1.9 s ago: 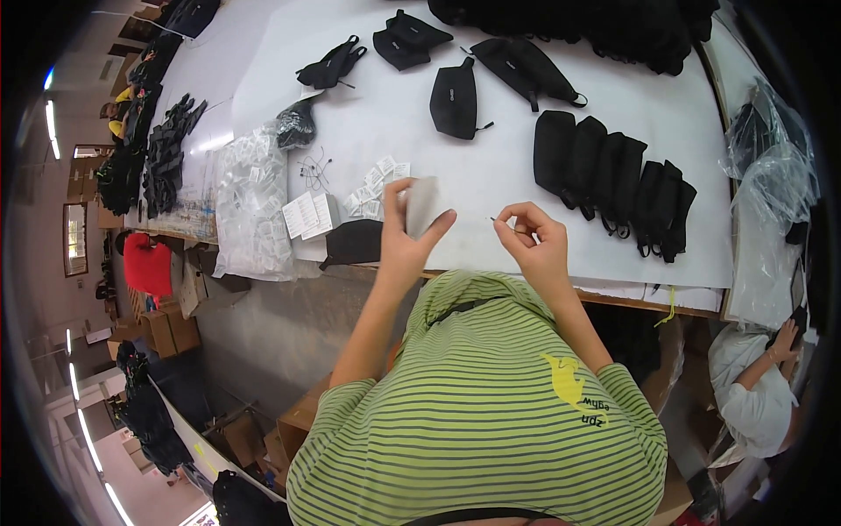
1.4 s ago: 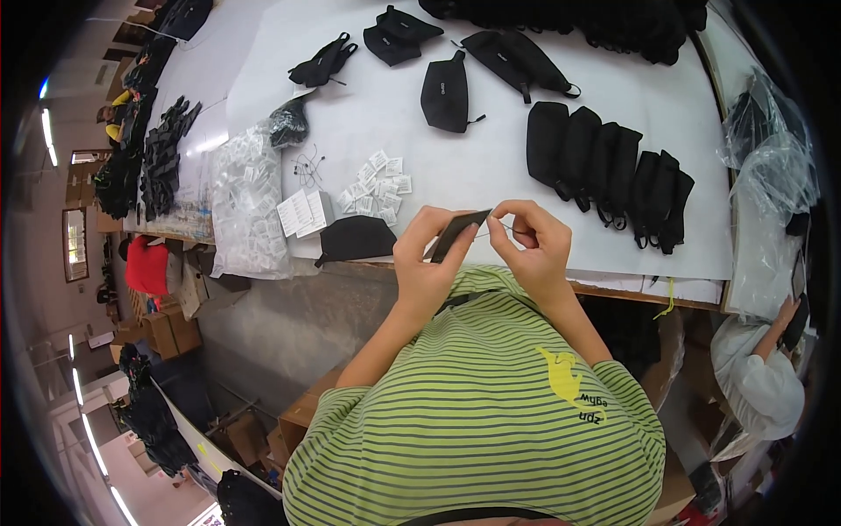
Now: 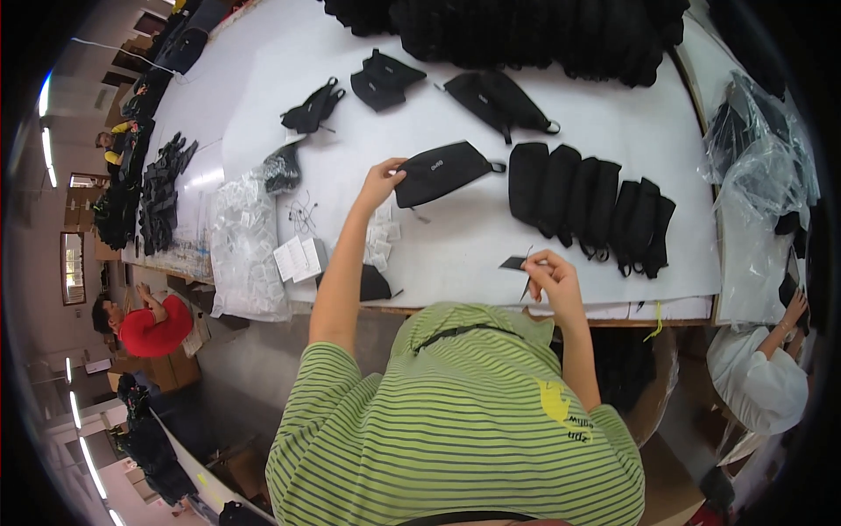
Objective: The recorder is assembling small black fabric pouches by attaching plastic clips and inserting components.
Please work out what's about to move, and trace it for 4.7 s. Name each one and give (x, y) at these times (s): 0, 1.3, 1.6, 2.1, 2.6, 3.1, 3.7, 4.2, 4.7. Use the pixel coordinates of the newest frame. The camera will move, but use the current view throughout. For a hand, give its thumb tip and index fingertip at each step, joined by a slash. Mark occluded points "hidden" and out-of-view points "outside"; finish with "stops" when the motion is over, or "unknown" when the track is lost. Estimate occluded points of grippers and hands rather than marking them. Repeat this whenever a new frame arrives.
black zip pouch: (442, 172) (446, 241) (448, 253) (449, 255) (451, 254) (451, 252) (451, 254) (470, 275) (468, 301)
black and white hang tag: (515, 263) (465, 281) (483, 270) (481, 285) (488, 290) (482, 278) (494, 294) hidden hidden
thin tag string with plastic clip: (528, 272) (468, 263) (473, 273) (477, 281) (478, 282) (477, 281) (478, 287) hidden hidden
left hand: (405, 173)/(408, 159) (441, 262)/(440, 260) (463, 278)/(462, 275) (471, 287)/(470, 286) unknown
right hand: (528, 264)/(526, 268) (480, 270)/(481, 263) (495, 263)/(500, 262) (483, 271)/(486, 276) (481, 274)/(484, 276) (484, 273)/(485, 276) (476, 272)/(477, 273) (479, 264)/(476, 253) (479, 295)/(471, 284)

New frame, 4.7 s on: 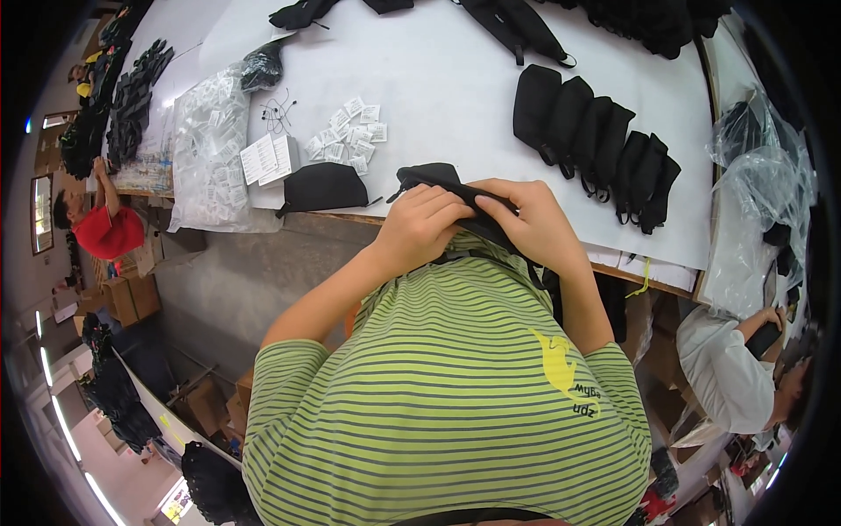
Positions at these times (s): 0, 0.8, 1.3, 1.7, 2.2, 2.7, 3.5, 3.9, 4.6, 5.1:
black zip pouch: (470, 204) (430, 194) (465, 231) (474, 206) (464, 214) (470, 192) (451, 137) (484, 188) (427, 134) (494, 168)
black and white hang tag: hidden (489, 217) (564, 145) (485, 170) hidden hidden hidden hidden hidden hidden
left hand: (458, 223)/(467, 213) (419, 213)/(415, 199) (454, 245)/(445, 226) (459, 227)/(459, 208) (381, 137)/(368, 130) (364, 130)/(355, 128) (432, 126)/(437, 117) (487, 161)/(482, 142) (417, 102)/(428, 100) (435, 155)/(411, 122)
right hand: (483, 200)/(473, 188) (487, 236)/(485, 225) (577, 143)/(558, 148) (503, 172)/(512, 179) (493, 238)/(506, 222) (501, 218)/(510, 205) (532, 146)/(515, 150) (541, 121)/(526, 108) (483, 212)/(488, 199) (522, 198)/(512, 164)

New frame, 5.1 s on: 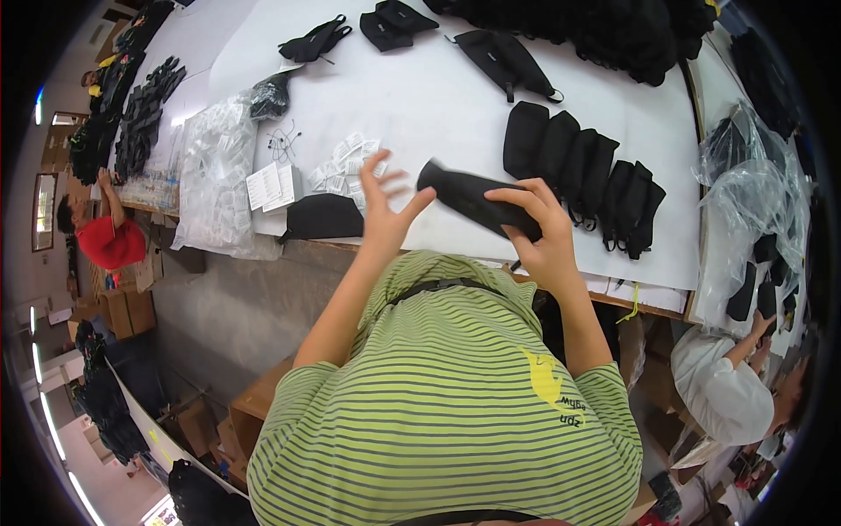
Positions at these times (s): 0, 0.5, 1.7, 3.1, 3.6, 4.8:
black zip pouch: (478, 200) (512, 255) (660, 225) stops
black zip pouch: (325, 217) (325, 217) (325, 217) (325, 218) (389, 187) (414, 170)
black and white hang tag: hidden hidden hidden hidden (270, 186) (405, 191)
thin tag string with plastic clip: hidden hidden (479, 209) (463, 212) (491, 224) (474, 202)
left hand: (426, 188)/(405, 159) (457, 258)/(477, 235) (467, 206)/(460, 202) (320, 230)/(287, 220) (351, 209)/(345, 211) (423, 204)/(405, 179)
right hand: (505, 227)/(494, 195) (551, 238)/(551, 233) (502, 204)/(494, 202) (489, 203)/(493, 204) (500, 199)/(504, 190) (477, 204)/(487, 176)

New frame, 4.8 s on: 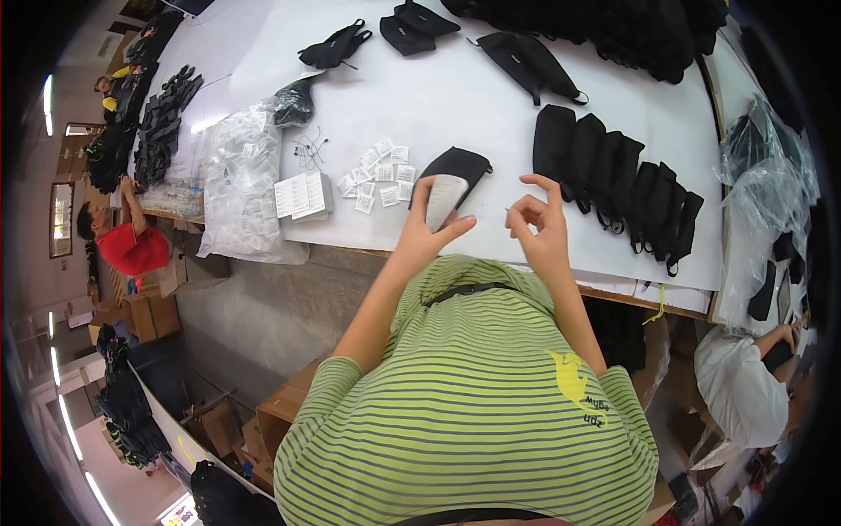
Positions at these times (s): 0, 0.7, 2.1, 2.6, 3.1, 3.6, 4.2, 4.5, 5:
black zip pouch: (455, 175) (455, 175) (466, 204) (461, 202) (475, 209) (474, 214) (476, 212) (478, 215) (481, 204)
black and white hang tag: (443, 201) (487, 257) hidden (464, 244) (501, 227) (499, 235) (504, 230) (515, 237) hidden
thin tag string with plastic clip: (510, 210) (506, 225) (478, 234) (479, 227) (495, 236) (493, 237) (493, 232) (504, 218) hidden
left hand: (460, 213)/(441, 187) (481, 232)/(483, 234) (468, 241)/(473, 236) (440, 228)/(440, 225) (487, 243)/(485, 239) (488, 248)/(484, 245) (490, 244)/(487, 242) (506, 261)/(503, 257) (475, 217)/(485, 199)
right hand: (513, 213)/(522, 185) (508, 228)/(510, 223) (486, 241)/(488, 236) (504, 228)/(504, 225) (509, 225)/(513, 227) (499, 228)/(507, 242) (496, 232)/(506, 243) (519, 202)/(512, 211) (503, 205)/(506, 198)

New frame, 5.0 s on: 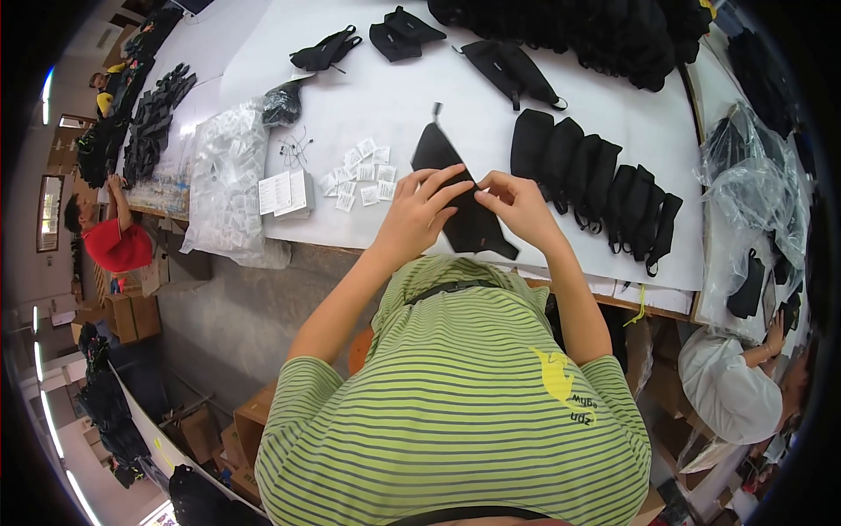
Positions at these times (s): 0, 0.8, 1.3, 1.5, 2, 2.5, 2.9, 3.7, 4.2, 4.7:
black zip pouch: (457, 195) (457, 219) (458, 234) (446, 240) (448, 273) (450, 273) (462, 249) (477, 214) (472, 191) (441, 171)
black and white hang tag: hidden hidden (511, 255) (511, 253) (593, 196) (527, 177) (503, 174) hidden hidden hidden
thin tag string with plastic clip: hidden hidden (515, 224) (511, 218) (539, 223) hidden hidden hidden hidden hidden
small white desiccant packet: hidden hidden hidden hidden hidden hidden (389, 188) (380, 191) (468, 168) hidden
left hand: (452, 210)/(461, 192) (442, 231)/(450, 219) (436, 244)/(428, 234) (424, 253)/(413, 248) (426, 289)/(415, 282) (429, 293)/(420, 282) (441, 262)/(436, 245) (393, 189)/(380, 189) (449, 188)/(441, 162) (426, 176)/(428, 162)
right hand: (479, 199)/(483, 194) (485, 219)/(484, 216) (505, 269)/(500, 235) (521, 257)/(520, 245) (591, 198)/(586, 194) (543, 166)/(525, 184) (508, 167)/(512, 183) (503, 240)/(510, 233) (498, 218)/(500, 208) (524, 185)/(516, 189)

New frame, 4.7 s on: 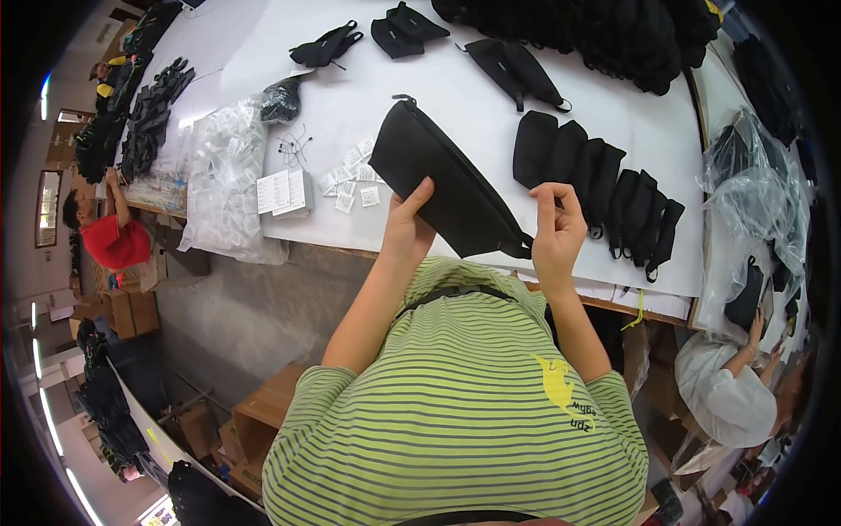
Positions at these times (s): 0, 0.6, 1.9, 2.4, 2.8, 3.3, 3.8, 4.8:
black zip pouch: (444, 178) (480, 235) (650, 193) hidden hidden hidden hidden hidden
stacked batch of black pouches: (598, 181) (598, 181) (608, 180) (610, 196) (594, 179) outside outside outside
small bunch of black pouches: (325, 46) (325, 46) (325, 46) (325, 46) (325, 46) (325, 46) (325, 46) (323, 20)
left hand: (429, 181)/(430, 166) (485, 218)/(485, 196) (533, 164)/(522, 145) (577, 182)/(557, 140) (581, 176)/(561, 139) outside outside (324, 34)/(318, 25)
right hand: (529, 194)/(520, 198) (536, 170)/(539, 155) (641, 227)/(661, 209) (647, 231)/(652, 227) (615, 201)/(623, 195) outside outside (516, 64)/(516, 66)

